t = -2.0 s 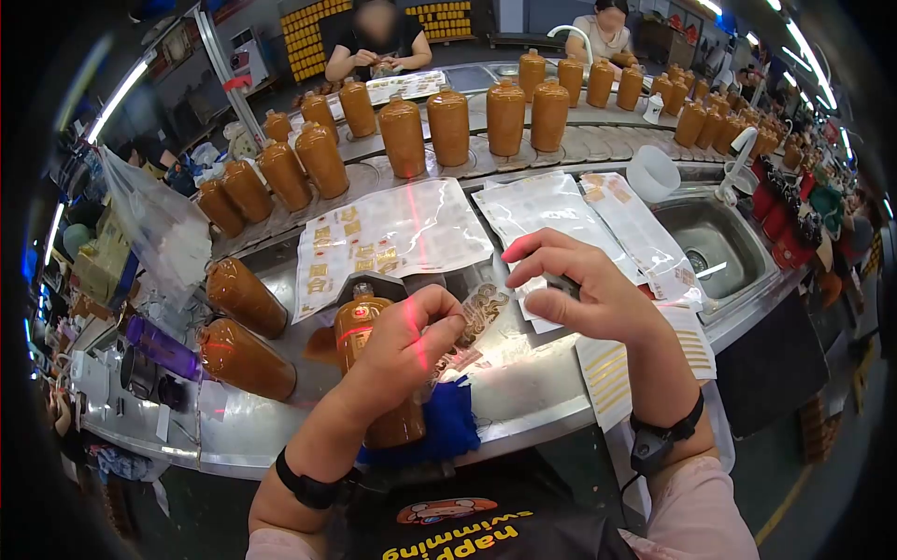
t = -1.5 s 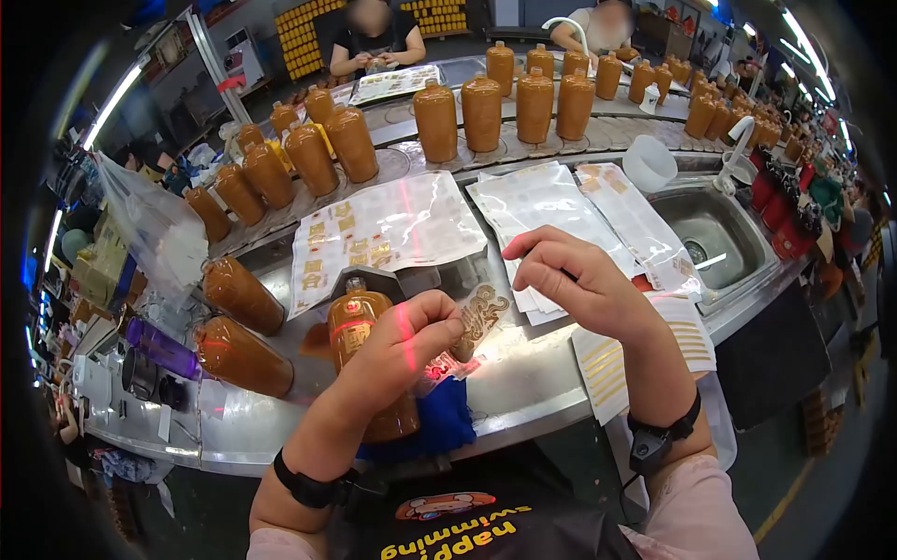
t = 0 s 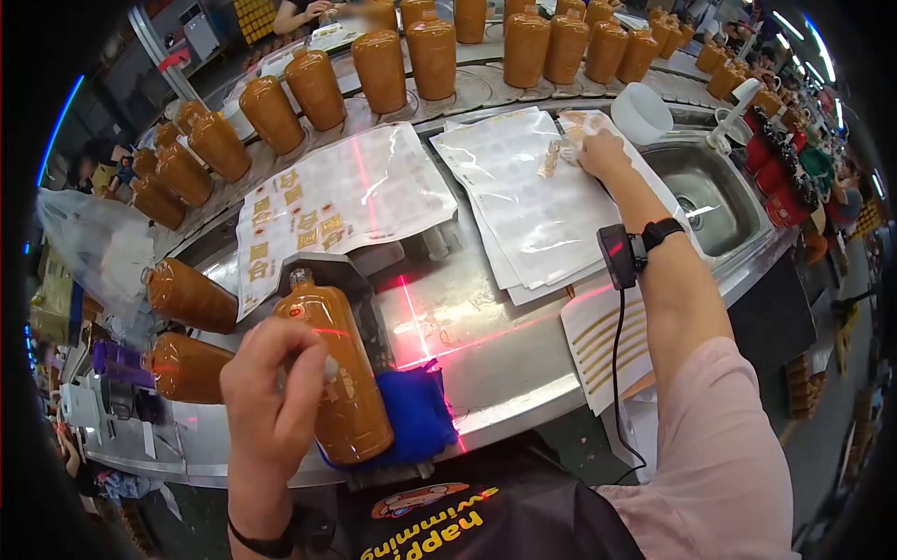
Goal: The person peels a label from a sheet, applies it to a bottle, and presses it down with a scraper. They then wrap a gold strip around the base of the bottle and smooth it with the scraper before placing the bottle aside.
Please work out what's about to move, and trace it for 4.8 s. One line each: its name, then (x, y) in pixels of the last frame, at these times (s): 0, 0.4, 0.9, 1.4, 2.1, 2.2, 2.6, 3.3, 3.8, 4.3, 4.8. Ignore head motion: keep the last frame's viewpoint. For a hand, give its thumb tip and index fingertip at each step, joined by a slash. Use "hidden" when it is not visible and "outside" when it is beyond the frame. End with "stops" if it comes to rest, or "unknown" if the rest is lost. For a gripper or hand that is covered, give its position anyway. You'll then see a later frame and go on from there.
clear label with gold pattern and green seal: (558, 151) (562, 155) (257, 406) (348, 419) (352, 414) (352, 413) (342, 419) stops
dark green scraper: hidden hidden (213, 352) (450, 398) (449, 391) (452, 387) (455, 380) (390, 403) stops
left hand: (311, 349)/(312, 351) (258, 381)/(268, 376) (263, 425)/(278, 363) (308, 430)/(311, 431) (309, 425)/(307, 430) (309, 425)/(306, 431) (309, 426)/(304, 420) (324, 437)/(284, 364) unknown
right hand: (584, 154)/(587, 147) (575, 129)/(579, 127) (236, 397)/(263, 379) (413, 400)/(427, 400) (414, 392)/(427, 393) (416, 390)/(428, 388) (416, 384)/(424, 367) (361, 429)/(368, 349) (349, 427)/(360, 348) stops

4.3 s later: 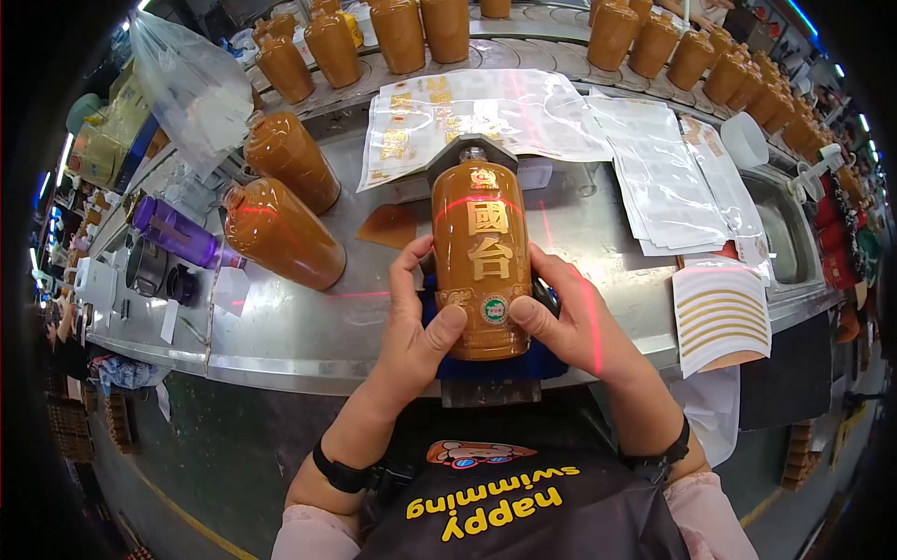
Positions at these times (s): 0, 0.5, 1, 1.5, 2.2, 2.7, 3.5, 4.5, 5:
dark green scraper: (545, 295) (547, 295) (549, 294) (547, 303) (581, 298) (553, 325) (551, 326) (551, 261) (553, 240)
left hand: (464, 310)/(430, 240) (476, 303)/(432, 236) (501, 301)/(432, 236) (473, 328)/(431, 241) (498, 372)/(433, 254) (446, 310)/(426, 244) (508, 372)/(500, 305) (501, 360)/(428, 264) (502, 361)/(430, 264)
right hand: (501, 311)/(520, 243) (506, 312)/(522, 241) (513, 311)/(524, 242) (508, 336)/(526, 244) (581, 287)/(581, 254) (554, 305)/(547, 287) (552, 305)/(549, 287) (557, 292)/(510, 261) (550, 287)/(525, 278)

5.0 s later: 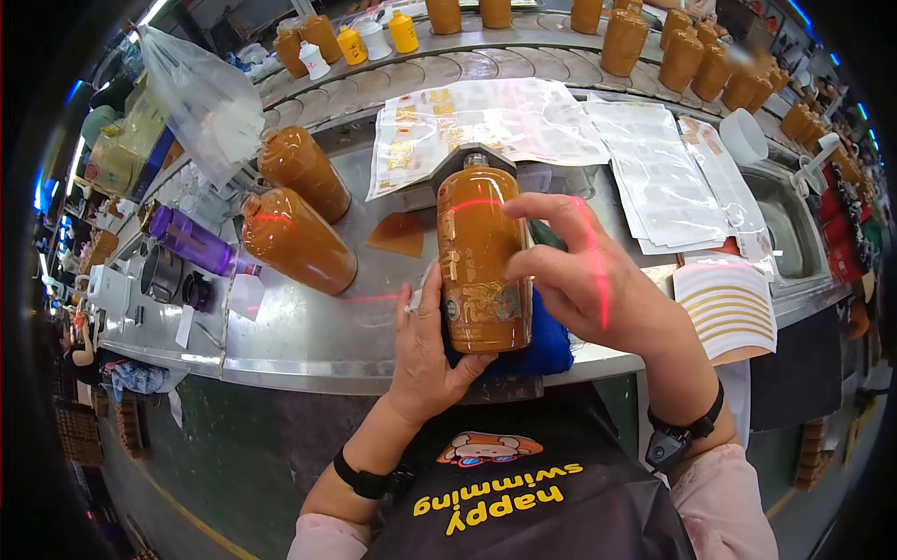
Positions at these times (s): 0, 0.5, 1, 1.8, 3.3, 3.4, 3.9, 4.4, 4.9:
clear label with gold pattern and green seal: (484, 302) (480, 304) (488, 301) (488, 301) (513, 297) (514, 297) (520, 295) (505, 301) (503, 301)
dark green scraper: (545, 238) (539, 249) (563, 253) (563, 292) (565, 334) (562, 333) (563, 334) (568, 265) (572, 271)
left hand: (503, 356)/(434, 266) (501, 355)/(433, 266) (505, 352)/(446, 266) (508, 355)/(438, 263) (518, 357)/(510, 300) (518, 357)/(510, 300) (519, 353)/(520, 306) (514, 350)/(482, 274) (514, 354)/(477, 270)
right hand: (545, 283)/(520, 273) (538, 292)/(525, 282) (558, 296)/(542, 287) (533, 298)/(542, 298) (563, 323)/(554, 308) (558, 321)/(552, 307) (562, 319)/(554, 310) (567, 300)/(558, 265) (558, 308)/(563, 291)

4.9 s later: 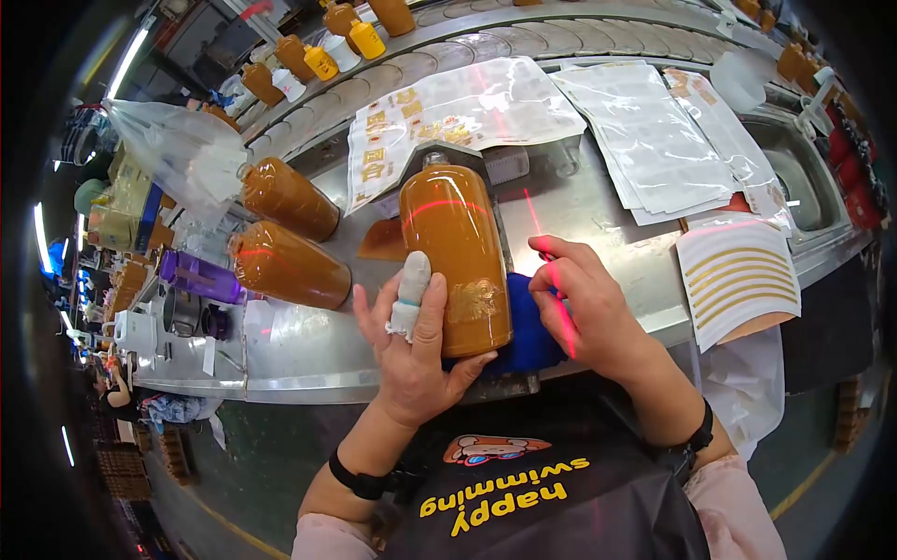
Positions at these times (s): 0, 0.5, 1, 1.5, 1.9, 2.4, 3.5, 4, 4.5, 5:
dark green scraper: (547, 259) hidden hidden hidden (568, 293) (561, 320) (545, 326) (512, 305) (534, 267) (496, 332)
left hand: (495, 354)/(437, 275) (494, 352)/(440, 277) (494, 351)/(438, 276) (491, 352)/(451, 279) (492, 353)/(466, 284) (496, 360)/(471, 293) (501, 355)/(487, 304) (488, 347)/(437, 277) (487, 349)/(421, 281) (477, 349)/(403, 276)
right hand: (538, 299)/(538, 282) (517, 306)/(522, 294) (514, 300)/(516, 288) (553, 322)/(558, 312) (562, 331)/(558, 320) (551, 302)/(556, 285) (534, 306)/(536, 294) (502, 289)/(510, 264) (521, 278)/(525, 255) (483, 320)/(480, 300)

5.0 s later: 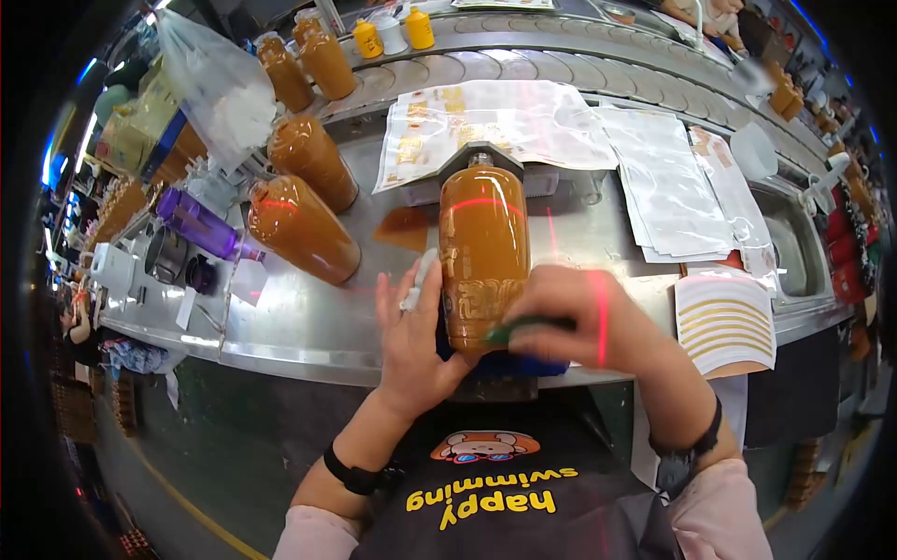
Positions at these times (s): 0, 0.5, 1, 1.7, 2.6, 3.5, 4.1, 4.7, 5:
amber bottle with gold characters: (485, 255) (481, 255) (479, 256) (477, 258) (479, 257) (513, 254) (505, 270) (505, 268) (493, 259)
clear label with gold pattern and green seal: (484, 298) (474, 300) (489, 300) (485, 296) (487, 297) (489, 296) (491, 296) (505, 292) (494, 295)
dark green scraper: (530, 329) (515, 285) (542, 254) (506, 301) (538, 315) (623, 321) (647, 323) (670, 324) (681, 325)
thin gold strip: hidden hidden hidden hidden hidden hidden (718, 355) (701, 355) (678, 355)
left hand: (490, 347)/(437, 262) (497, 348)/(437, 258) (490, 348)/(429, 261) (497, 347)/(430, 260) (483, 353)/(433, 269) (507, 347)/(533, 319) (499, 335)/(455, 263) (490, 336)/(455, 266) (489, 343)/(441, 272)
right hand: (518, 316)/(522, 297) (502, 274)/(505, 257) (521, 243)/(533, 227) (516, 316)/(500, 292) (537, 289)/(541, 294) (631, 313)/(626, 287) (738, 367)/(738, 348) (721, 359)/(725, 354) (687, 360)/(693, 357)

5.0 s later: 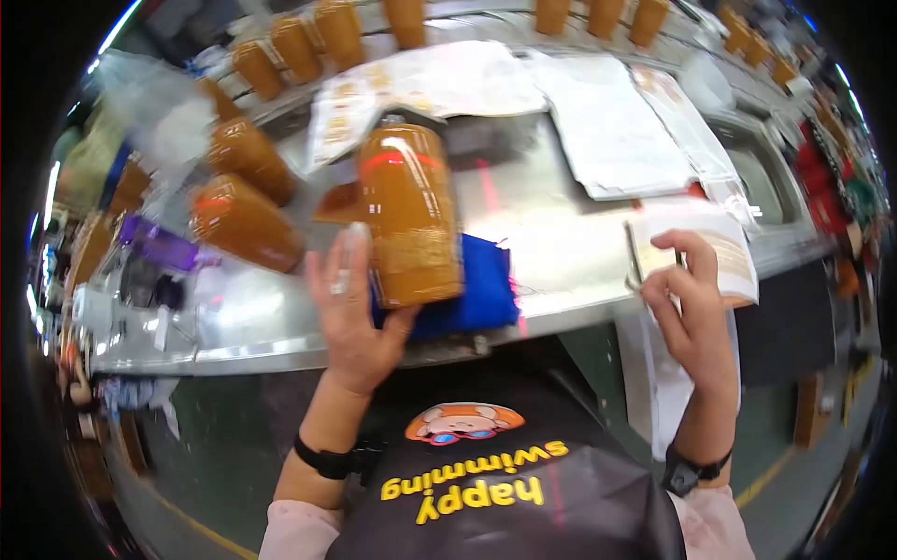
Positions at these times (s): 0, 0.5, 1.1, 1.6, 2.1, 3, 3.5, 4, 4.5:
amber bottle with gold characters: (411, 214) (388, 217) (397, 216) (394, 215) (396, 214) (394, 215) (404, 211) stops
clear label with gold pattern and green seal: (418, 251) (399, 256) (409, 253) (407, 253) (409, 253) (405, 253) (411, 254) (415, 253) (423, 254)
dark green scraper: (635, 256) (491, 243) hidden hidden hidden hidden (534, 269) (552, 272) (568, 274)
thin gold strip: (638, 290) (420, 301) (440, 294) (437, 295) (449, 292) (431, 298) (466, 287) (481, 287) (485, 286)
left hand: (423, 303)/(359, 236) (384, 308)/(381, 311) (395, 294)/(361, 250) (389, 287)/(358, 234) (410, 289)/(359, 232) (406, 335)/(409, 336) (418, 335)/(431, 337) (429, 332)/(445, 330) (422, 327)/(434, 329)
right hand: (649, 294)/(655, 290) (464, 298)/(471, 287) (488, 283)/(501, 288) (505, 282)/(510, 284) (506, 283)/(510, 283) (438, 298)/(478, 288) (501, 306)/(518, 291) (524, 304)/(541, 289) (537, 300)/(554, 290)

